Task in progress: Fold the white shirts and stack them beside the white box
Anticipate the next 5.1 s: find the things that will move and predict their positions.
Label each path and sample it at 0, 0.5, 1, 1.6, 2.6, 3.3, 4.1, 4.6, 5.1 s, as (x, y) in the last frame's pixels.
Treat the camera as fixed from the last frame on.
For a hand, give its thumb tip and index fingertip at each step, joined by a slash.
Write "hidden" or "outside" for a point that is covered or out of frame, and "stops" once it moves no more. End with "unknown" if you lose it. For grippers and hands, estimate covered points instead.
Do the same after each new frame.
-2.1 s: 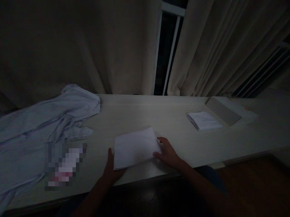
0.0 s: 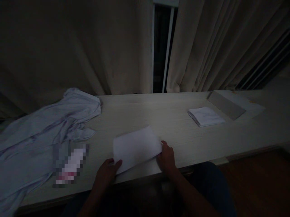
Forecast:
folded white shirt: (136, 149) (137, 149) (141, 146) (144, 146) (144, 147) (144, 146) stops
left hand: (121, 159)/(114, 161) (121, 142)/(120, 152) (127, 140)/(119, 140) (136, 146)/(130, 137) (141, 153)/(133, 141) unknown
right hand: (161, 151)/(162, 142) (162, 150)/(161, 143) (166, 151)/(165, 145) (166, 155)/(164, 145) (151, 129)/(158, 132) (156, 138)/(159, 143) (162, 149)/(167, 141) (161, 137)/(164, 135) (157, 138)/(157, 138)

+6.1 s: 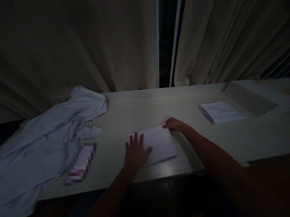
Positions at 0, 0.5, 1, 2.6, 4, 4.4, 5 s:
right hand: (163, 128)/(164, 126) (158, 130)/(161, 123) (155, 144)/(159, 130) unknown

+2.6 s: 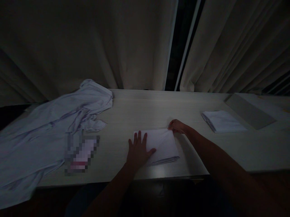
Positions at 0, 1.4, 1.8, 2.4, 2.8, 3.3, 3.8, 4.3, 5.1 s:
folded white shirt: (155, 146) (157, 148) (157, 148) (157, 148) (157, 148) (157, 148) (157, 148) (158, 147) (163, 172)
left hand: (155, 149)/(146, 134) (154, 145)/(144, 132) (148, 146)/(146, 133) (154, 145)/(144, 132) (149, 147)/(144, 133) (155, 157)/(151, 140) (150, 149)/(145, 135) (149, 147)/(143, 134) (130, 187)/(142, 172)

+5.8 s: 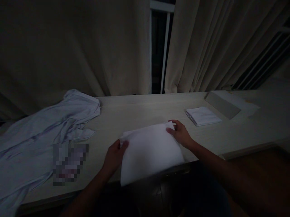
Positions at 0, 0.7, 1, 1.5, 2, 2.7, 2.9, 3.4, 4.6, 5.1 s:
folded white shirt: (150, 151) (148, 146) (147, 145) (146, 144) (149, 144) (150, 144) (150, 145) (151, 147) (149, 145) (149, 145)
left hand: (128, 143)/(128, 142) (135, 148)/(128, 138) (143, 164)/(144, 148) (142, 161)/(144, 148) (141, 162)/(144, 150) (136, 165)/(141, 161) (136, 167)/(141, 163) (132, 182)/(137, 170) (152, 156)/(147, 142) (144, 147)/(137, 138)
right hand: (167, 130)/(168, 124) (171, 153)/(171, 141) (166, 152)/(167, 143) (166, 150)/(167, 144) (169, 150)/(170, 147) (173, 153)/(170, 151) (174, 153)/(171, 150) (176, 152)/(174, 149) (155, 142)/(158, 132) unknown

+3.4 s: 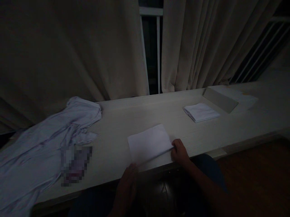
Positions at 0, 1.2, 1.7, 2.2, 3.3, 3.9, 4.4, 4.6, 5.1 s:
left hand: (133, 179)/(138, 168) (152, 154)/(147, 141) (144, 146)/(137, 138) (134, 149)/(128, 146) (142, 154)/(139, 145) (159, 142)/(161, 136) (168, 137)/(165, 129) (168, 137)/(165, 128) (148, 147)/(140, 138)
right hand: (175, 149)/(172, 146) (154, 140)/(156, 130) unknown

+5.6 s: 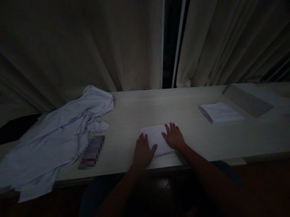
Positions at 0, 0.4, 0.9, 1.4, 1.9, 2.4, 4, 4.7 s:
folded white shirt: (159, 141) (163, 140) (162, 139) (161, 140) (162, 145) (161, 160) (224, 108) (227, 107)
left hand: (156, 145)/(146, 135) (137, 148)/(135, 146) (147, 147)/(140, 146) (147, 147)/(142, 153) (148, 155)/(143, 155) (151, 181)/(147, 177) (216, 114)/(210, 113) (199, 119)/(197, 117)

